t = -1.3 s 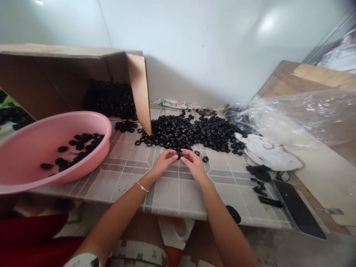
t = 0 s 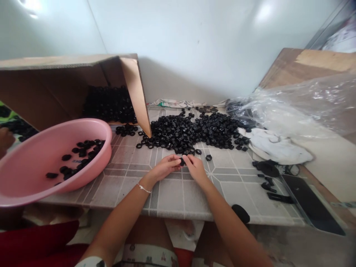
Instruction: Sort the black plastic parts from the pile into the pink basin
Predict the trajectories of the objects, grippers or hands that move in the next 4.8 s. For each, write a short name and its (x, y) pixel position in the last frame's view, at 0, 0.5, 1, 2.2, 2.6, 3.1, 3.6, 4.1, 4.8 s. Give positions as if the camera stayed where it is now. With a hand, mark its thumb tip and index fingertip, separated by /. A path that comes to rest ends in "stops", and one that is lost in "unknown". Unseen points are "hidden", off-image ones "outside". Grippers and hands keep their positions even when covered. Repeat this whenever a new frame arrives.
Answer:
black plastic ring part: (182, 161) (178, 153) (170, 151) (182, 159) (181, 158) (176, 155) (83, 155) hidden hidden
left hand: (180, 161)/(179, 161) (176, 155)/(175, 153) (174, 153)/(170, 152) (180, 157)/(180, 168) (184, 162)/(181, 165) (178, 158)/(177, 156) (91, 149)/(82, 140) (183, 155)/(183, 148) (183, 148)/(180, 144)
right hand: (184, 156)/(186, 166) (187, 153)/(181, 154) (190, 151)/(187, 161) (183, 160)/(181, 162) (185, 157)/(184, 165) (192, 150)/(184, 161) (181, 160)/(182, 166) (221, 149)/(215, 150) (209, 150)/(211, 144)

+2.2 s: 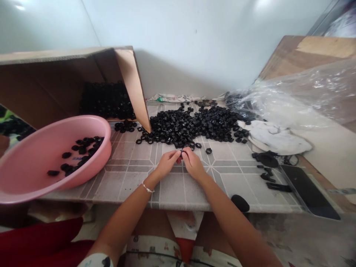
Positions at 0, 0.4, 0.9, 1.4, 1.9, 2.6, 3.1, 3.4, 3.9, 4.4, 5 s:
black plastic ring part: (182, 154) (181, 152) (176, 149) (81, 151) hidden hidden hidden hidden hidden hidden hidden
black plastic ring part: hidden hidden hidden hidden (181, 146) (180, 140) (188, 143) (190, 143) (188, 143) (187, 143) (186, 145)
left hand: (180, 151)/(180, 162) (183, 156)/(180, 159) (178, 152)/(177, 150) (90, 145)/(80, 137) (182, 150)/(182, 143) (183, 142)/(179, 139) (186, 144)/(187, 140) (189, 145)/(188, 143) (189, 146)/(189, 141) (187, 146)/(187, 142) (187, 143)/(187, 146)
right hand: (183, 154)/(181, 156) (184, 151)/(183, 159) (191, 144)/(184, 155) (181, 154)/(182, 161) (220, 142)/(215, 144) (208, 144)/(210, 138) (200, 134)/(201, 133) (191, 144)/(193, 138) (190, 146)/(190, 141) (190, 146)/(188, 142) (189, 146)/(185, 143)

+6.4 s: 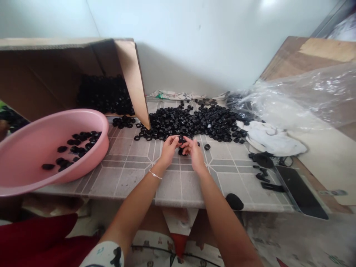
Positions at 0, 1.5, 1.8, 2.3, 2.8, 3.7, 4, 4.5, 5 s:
black plastic ring part: (181, 139) (187, 145) (186, 141) (148, 137) hidden hidden hidden hidden hidden
left hand: (179, 136)/(179, 138) (187, 143)/(187, 144) (184, 140)/(184, 140) (150, 138)/(149, 133) (144, 150)/(146, 142) (178, 147)/(179, 147) (177, 146)/(176, 139) (173, 148)/(175, 139) (180, 148)/(177, 144)
right hand: (198, 139)/(182, 143) (189, 143)/(187, 149) (198, 139)/(189, 145) (206, 140)/(201, 144) (198, 142)/(195, 142) (205, 139)/(203, 136) (194, 136)/(190, 134) (186, 141)/(182, 137) (180, 145)/(178, 142)

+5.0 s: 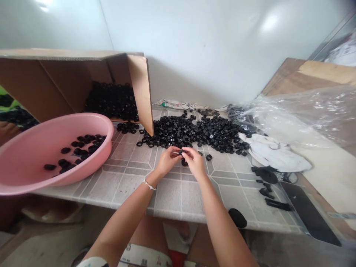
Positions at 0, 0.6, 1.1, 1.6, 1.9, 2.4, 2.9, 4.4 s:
black plastic ring part: (181, 151) (180, 151) (181, 148) (181, 147) (178, 146) (173, 146) (184, 152) (183, 151)
left hand: (182, 156)/(180, 152) (184, 154)/(181, 154) (183, 152)/(180, 149) (182, 151)/(178, 148) (179, 150)/(175, 147) (178, 149)/(174, 147) (185, 154)/(184, 154) (183, 156)/(185, 150)
right hand: (183, 152)/(181, 150) (183, 152)/(181, 153) (195, 145)/(186, 151) (194, 145)/(184, 149) (190, 147)/(183, 148) (196, 145)/(190, 155) (189, 147)/(185, 153) (184, 151)/(185, 153)

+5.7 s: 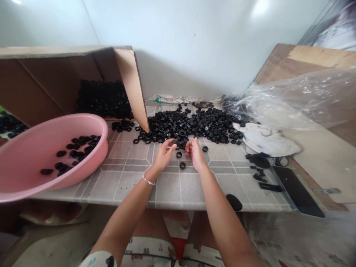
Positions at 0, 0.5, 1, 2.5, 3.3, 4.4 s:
black plastic ring part: (176, 142) (88, 127) hidden hidden hidden hidden
left hand: (176, 145)/(176, 141) (85, 130)/(92, 127) (151, 133)/(154, 133) (176, 151)/(175, 142) (180, 152)/(178, 147) (177, 148)/(176, 147)
right hand: (195, 137)/(187, 147) (194, 138)/(185, 146) (196, 137)/(187, 146) (178, 150)/(182, 146) (179, 146)/(180, 148) unknown

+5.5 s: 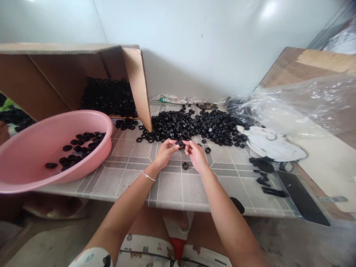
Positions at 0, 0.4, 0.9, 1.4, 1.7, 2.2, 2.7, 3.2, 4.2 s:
left hand: (180, 146)/(175, 144) (181, 147)/(178, 147) (183, 148)/(180, 147) (180, 144)/(182, 147) (181, 143)/(180, 155) (183, 148)/(182, 146) (183, 146)/(181, 152) (182, 147)/(184, 150) (183, 151)/(178, 154)
right hand: (189, 141)/(182, 143) (183, 147)/(181, 145) (183, 147)/(185, 149) (186, 145)/(186, 149) (183, 147)/(183, 152) (185, 145)/(183, 149) (183, 146)/(182, 148) (188, 144)/(184, 146) (185, 142)/(182, 149)

